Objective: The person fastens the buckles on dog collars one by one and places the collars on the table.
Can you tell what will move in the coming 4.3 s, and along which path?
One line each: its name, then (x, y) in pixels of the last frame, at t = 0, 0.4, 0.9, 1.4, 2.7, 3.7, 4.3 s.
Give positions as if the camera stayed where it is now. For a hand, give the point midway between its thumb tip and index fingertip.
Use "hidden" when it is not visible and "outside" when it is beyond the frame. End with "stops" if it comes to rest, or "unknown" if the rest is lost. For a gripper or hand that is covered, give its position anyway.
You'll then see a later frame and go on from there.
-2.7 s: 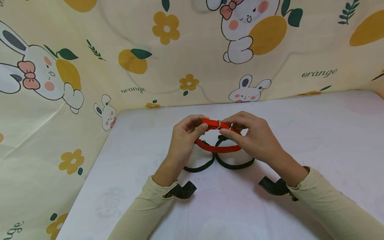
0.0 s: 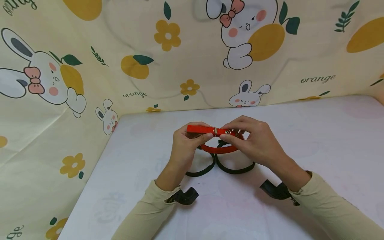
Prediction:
red dog collar: (220, 140) (219, 139) (219, 141) (217, 141) (218, 137) (220, 133) (218, 131)
left hand: (215, 130) (207, 124) (216, 129) (213, 127) (212, 125) (208, 125) (205, 123)
right hand: (225, 135) (228, 133) (225, 136) (224, 135) (228, 126) (234, 123) (234, 123)

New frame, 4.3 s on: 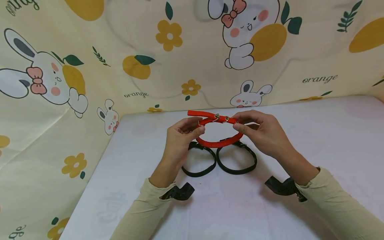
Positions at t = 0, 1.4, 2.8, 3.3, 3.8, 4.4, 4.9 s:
red dog collar: (220, 131) (221, 139) (219, 140) (220, 140) (222, 141) (229, 141) (227, 134)
left hand: (206, 123) (221, 132) (222, 135) (223, 135) (219, 131) (219, 130) (210, 122)
right hand: (235, 123) (235, 125) (228, 136) (227, 136) (228, 136) (232, 130) (240, 122)

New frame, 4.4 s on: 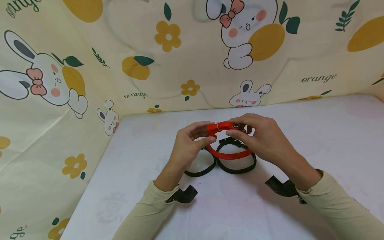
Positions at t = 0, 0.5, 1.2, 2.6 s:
red dog collar: (228, 141) (226, 134) (223, 132) (208, 123)
left hand: (218, 130) (209, 122) (204, 119) (197, 122)
right hand: (231, 130) (239, 122) (238, 131) (220, 122)

